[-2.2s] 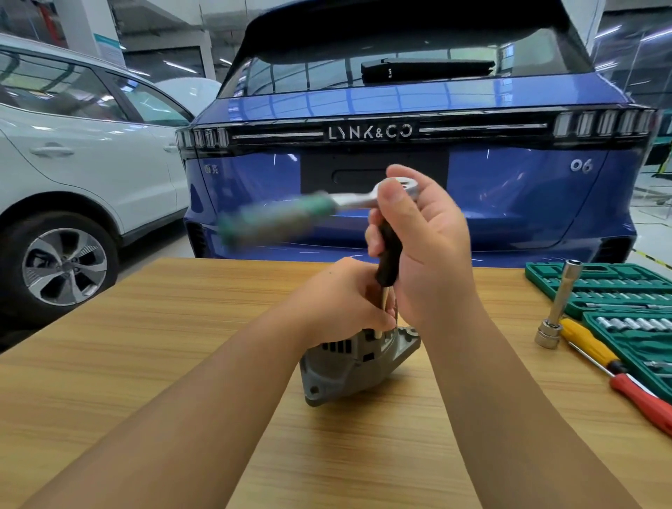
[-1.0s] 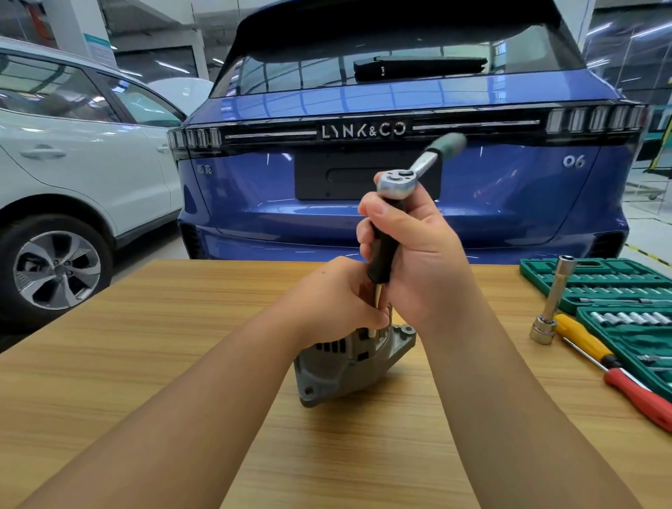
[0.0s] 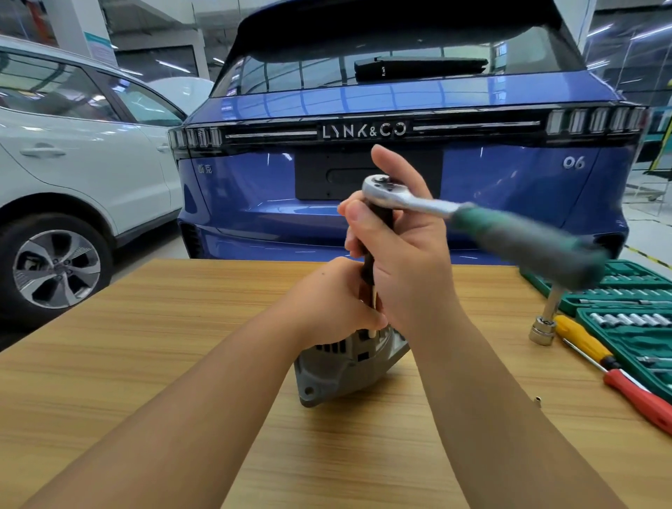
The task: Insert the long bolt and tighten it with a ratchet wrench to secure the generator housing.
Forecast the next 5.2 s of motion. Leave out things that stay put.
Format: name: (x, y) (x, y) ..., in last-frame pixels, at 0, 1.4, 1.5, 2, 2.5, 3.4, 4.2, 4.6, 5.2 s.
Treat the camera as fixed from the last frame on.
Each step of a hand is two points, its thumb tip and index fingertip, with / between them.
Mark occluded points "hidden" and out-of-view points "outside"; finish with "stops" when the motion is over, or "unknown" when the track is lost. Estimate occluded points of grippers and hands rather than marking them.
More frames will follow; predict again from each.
green-handled ratchet wrench with black extension: (441, 209) (386, 168) (428, 179) (419, 216) (415, 173) (404, 172) (398, 212) (448, 187) (385, 218)
right hand: (348, 210)/(365, 155) (381, 177)/(383, 189) (380, 192)/(380, 185) (367, 191)/(352, 163) (361, 204)/(368, 183) (368, 190)/(372, 190) (400, 192)/(370, 161) (369, 196)/(376, 183) (391, 186)/(375, 155)

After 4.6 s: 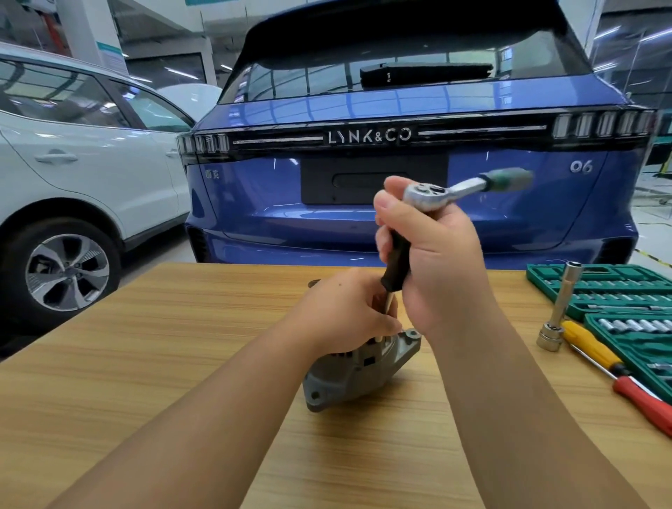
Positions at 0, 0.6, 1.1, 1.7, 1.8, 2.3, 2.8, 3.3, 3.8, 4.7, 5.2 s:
green-handled ratchet wrench with black extension: (454, 193) (392, 224) (421, 221) (444, 188) (467, 198) (377, 219) (455, 206) (345, 189) (451, 198) (464, 197) (389, 209)
left hand: (402, 321)/(399, 314) (386, 313)/(386, 310) (391, 317)/(385, 320) (401, 321)/(403, 317) (397, 318)/(399, 316) (396, 316)/(390, 303) (391, 321)/(392, 316) (394, 323)/(392, 318) (391, 321)/(391, 313) (390, 321)/(387, 315) (389, 321)/(383, 316)
right hand: (375, 203)/(383, 189) (397, 192)/(381, 162) (368, 210)/(382, 160) (380, 192)/(387, 187) (377, 202)/(387, 172) (385, 209)/(375, 159) (361, 208)/(376, 160) (370, 191)/(368, 184) (357, 216)/(371, 174) (362, 213)/(376, 174) (382, 185)/(373, 175)

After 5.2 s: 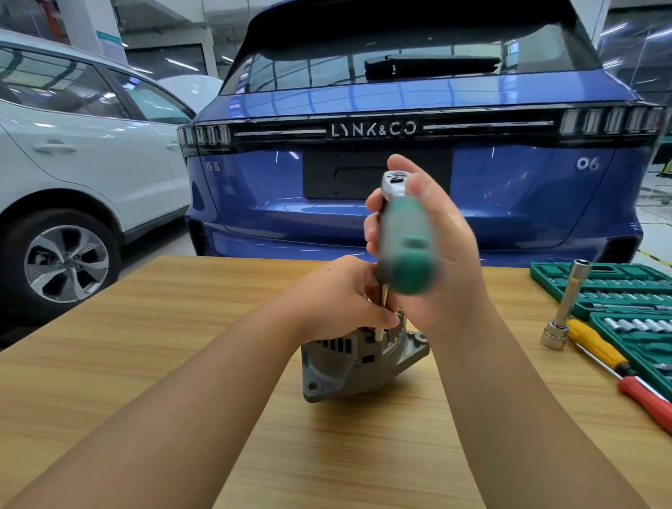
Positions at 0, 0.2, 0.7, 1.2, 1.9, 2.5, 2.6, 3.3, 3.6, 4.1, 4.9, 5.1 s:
green-handled ratchet wrench with black extension: (397, 202) (440, 179) (404, 201) (481, 190) (411, 172) (425, 208) (427, 208) (425, 207) (421, 208) (470, 201) (444, 180) (441, 201)
right hand: (390, 177)/(381, 166) (389, 186)/(392, 188) (405, 184)/(375, 153) (384, 188)/(393, 159) (387, 183)/(396, 190) (388, 174)/(360, 169) (393, 169)/(365, 168) (373, 205)/(379, 155) (396, 167)/(371, 165) (370, 200)/(386, 157) (374, 199)/(377, 171) (369, 201)/(380, 154)

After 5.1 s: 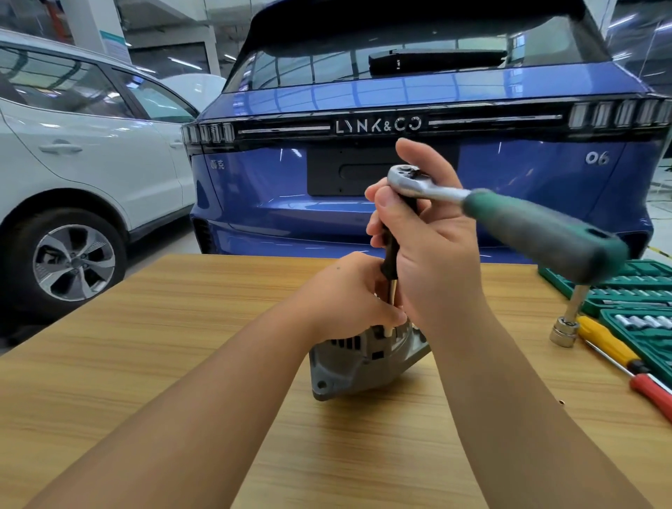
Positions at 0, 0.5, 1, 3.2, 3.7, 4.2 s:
green-handled ratchet wrench with black extension: (452, 195) (420, 199) (467, 171) hidden (417, 204) (446, 203)
left hand: (402, 313)/(401, 307) (402, 314)/(395, 302) (404, 317)/(402, 310) (403, 313)/(390, 299) (403, 317)/(398, 305) (406, 318)/(408, 306)
right hand: (378, 196)/(389, 148) (413, 160)/(380, 158) (373, 202)/(382, 159) unknown

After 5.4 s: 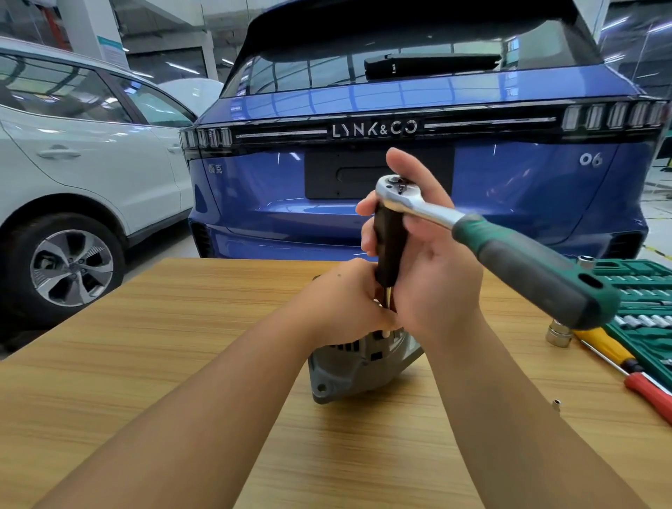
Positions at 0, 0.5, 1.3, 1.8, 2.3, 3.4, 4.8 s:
green-handled ratchet wrench with black extension: (446, 217) (470, 183) (431, 176) (390, 202) (472, 184) (472, 180) (401, 201)
right hand: (366, 178)/(358, 164) (388, 185)/(390, 176) (384, 178)/(388, 195) (394, 207)/(378, 155) (388, 184)/(395, 179) (373, 202)/(384, 158) (405, 180)/(378, 151)

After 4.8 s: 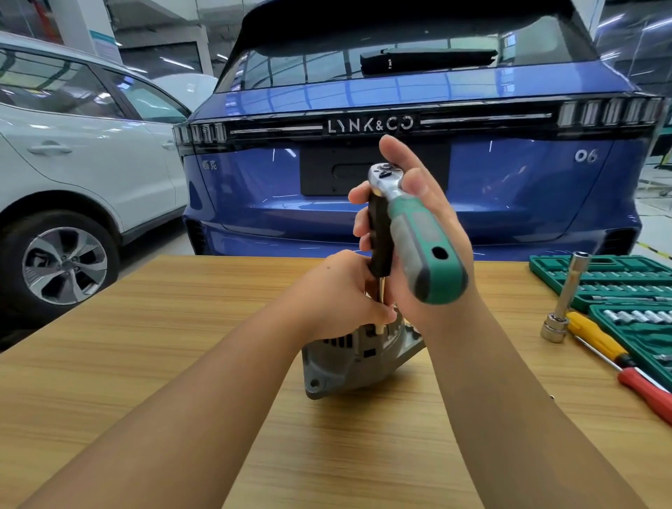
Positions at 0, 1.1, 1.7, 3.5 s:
green-handled ratchet wrench with black extension: (396, 196) (349, 175) (416, 194) (386, 192)
right hand: (399, 174)/(372, 145) (376, 171)/(383, 171) (365, 206)/(379, 153) (378, 199)/(384, 145)

